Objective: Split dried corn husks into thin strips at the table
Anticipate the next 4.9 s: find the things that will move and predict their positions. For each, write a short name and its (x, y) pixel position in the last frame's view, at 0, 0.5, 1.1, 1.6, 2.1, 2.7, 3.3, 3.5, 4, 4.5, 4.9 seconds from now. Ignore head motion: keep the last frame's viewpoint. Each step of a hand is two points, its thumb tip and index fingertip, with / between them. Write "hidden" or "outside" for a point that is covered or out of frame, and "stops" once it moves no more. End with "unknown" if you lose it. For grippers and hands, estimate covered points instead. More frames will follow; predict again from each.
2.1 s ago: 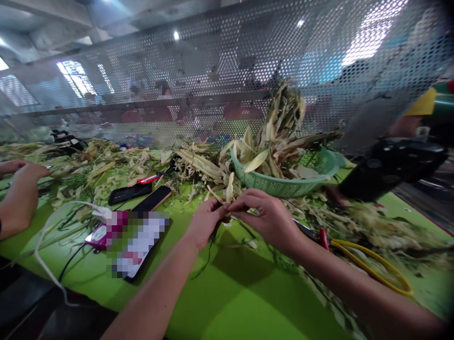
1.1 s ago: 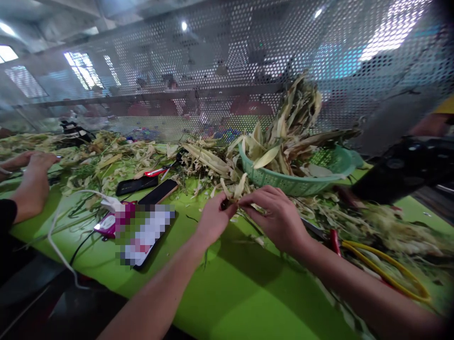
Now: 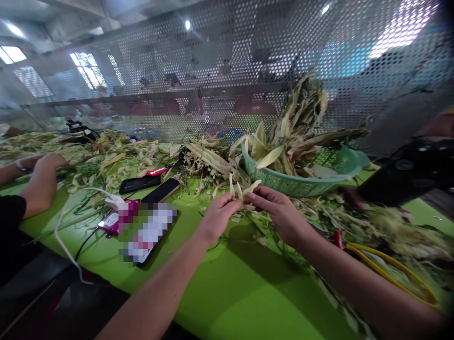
small dried corn husk piece: (241, 195) (242, 197) (236, 203) (240, 202) (242, 200) (236, 203) (239, 199) (240, 200) (245, 200) (246, 203) (247, 205)
left hand: (242, 200)/(244, 205) (242, 203)/(239, 208) (246, 208)/(243, 207) (245, 208)/(243, 217) (240, 205)/(236, 217) (240, 205)/(238, 209) (242, 208)/(241, 197) (242, 204)/(239, 197) (243, 202)/(244, 199) (244, 203)/(240, 201) (244, 207)/(244, 203)
right hand: (248, 194)/(245, 198) (248, 197)/(247, 198) (248, 206)/(236, 204) (243, 205)/(246, 205) (245, 201)/(245, 195) (246, 207)/(242, 208) (249, 201)/(245, 202) (249, 199)/(246, 202) (251, 197)/(250, 202) (253, 205)/(253, 211) (254, 204)/(254, 205)

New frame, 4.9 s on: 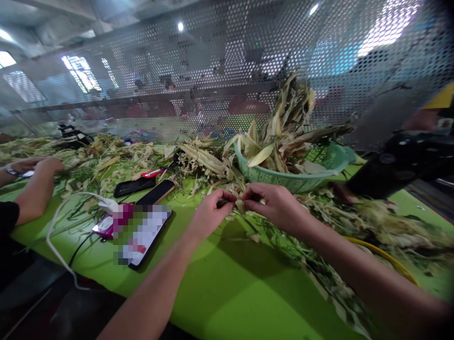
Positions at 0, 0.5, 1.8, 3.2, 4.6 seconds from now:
small dried corn husk piece: (239, 203) (238, 202) (238, 192) (240, 194) (241, 200)
left hand: (236, 205)/(236, 201) (238, 204)/(235, 201) (234, 200)/(232, 200) (234, 201)/(242, 198) (242, 215)/(247, 220)
right hand: (246, 201)/(246, 203) (245, 200)/(241, 201) (239, 194)/(240, 192) (253, 182)/(250, 191) (242, 193)/(246, 197)

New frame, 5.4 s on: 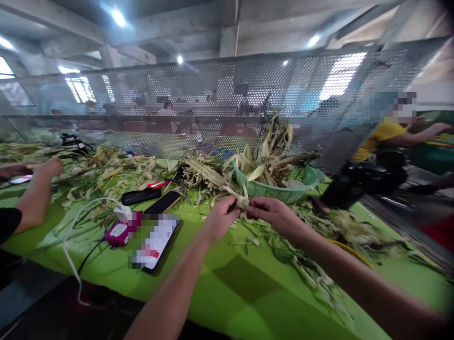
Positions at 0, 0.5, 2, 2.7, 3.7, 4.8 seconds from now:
small dried corn husk piece: (243, 201) (241, 225) (245, 231) (258, 246) (249, 244) (248, 232)
left hand: (242, 210)/(245, 207) (241, 235)/(235, 233) (245, 237)/(246, 239) (261, 256)/(264, 258) (262, 255)/(257, 255) (246, 236)/(249, 245)
right hand: (246, 207)/(252, 216) (253, 230)/(256, 241) (251, 238)/(254, 241) (261, 234)/(264, 239) (245, 238)/(246, 238) (256, 232)/(258, 233)

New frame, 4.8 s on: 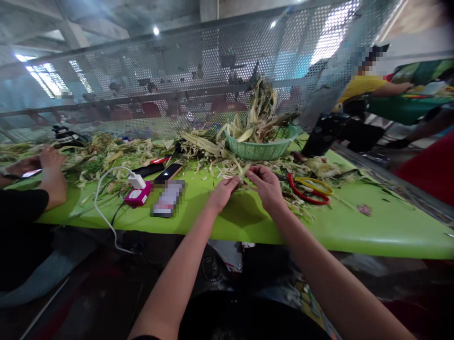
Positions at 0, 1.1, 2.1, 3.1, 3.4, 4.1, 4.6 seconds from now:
small dried corn husk piece: (242, 175) (235, 173) (231, 178) (241, 176) (241, 175) (244, 186) (235, 174)
left hand: (240, 176)/(243, 185) (237, 175)/(236, 176) (232, 173)/(229, 177) (240, 175)/(235, 183) (242, 178)/(238, 183) (248, 192)/(252, 192) (233, 173)/(235, 181)
right hand: (247, 173)/(249, 175) (238, 179)/(243, 184) (235, 185)/(240, 188) (247, 172)/(248, 178) (245, 174)/(247, 174) (242, 177)/(246, 178) (243, 173)/(243, 177)

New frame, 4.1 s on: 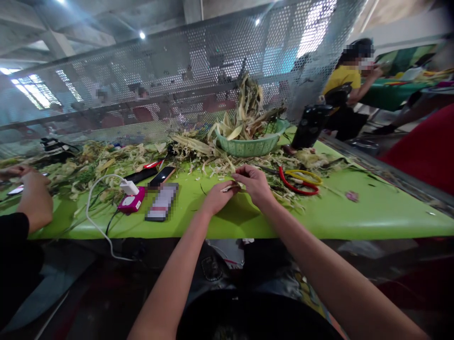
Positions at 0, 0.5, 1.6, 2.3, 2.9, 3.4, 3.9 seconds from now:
small dried corn husk piece: (235, 183) (225, 173) (228, 171) (222, 172) (224, 172) (223, 173) (219, 174)
left hand: (239, 189)/(243, 189) (222, 171)/(226, 180) (225, 174)/(226, 172) (222, 172)/(221, 169) (224, 175)/(222, 170) (225, 175)/(223, 170) (220, 172)/(219, 172)
right hand: (232, 175)/(236, 175) (232, 171)/(233, 174) (229, 173)/(233, 178) (227, 178)/(231, 182) (226, 181)/(229, 185) (223, 182)/(227, 185) (222, 186)/(225, 187)

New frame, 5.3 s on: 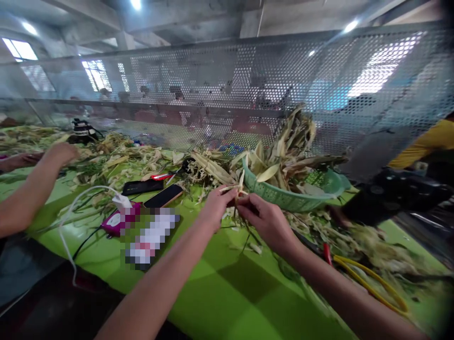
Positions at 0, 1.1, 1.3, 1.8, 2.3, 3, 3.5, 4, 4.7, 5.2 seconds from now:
small dried corn husk piece: (240, 191) (241, 201) (242, 201) (243, 205) (245, 208) (244, 208) (250, 216) (247, 207) (240, 206) (239, 207)
left hand: (240, 190)/(239, 188) (244, 202)/(243, 206) (244, 199)/(242, 206) (244, 204)/(240, 214) (246, 207)/(242, 217) (249, 210)/(249, 218) (253, 219)/(259, 223) (248, 208)/(250, 214) (244, 204)/(246, 207) (242, 200)/(243, 208)
right hand: (241, 207)/(240, 209) (245, 208)/(250, 217) (245, 208)/(250, 217) (250, 205)/(249, 207) (251, 205)/(251, 206) (248, 208)/(246, 205) (250, 206)/(254, 211) (256, 198)/(253, 199) (246, 210)/(246, 221) (248, 211)/(254, 224)

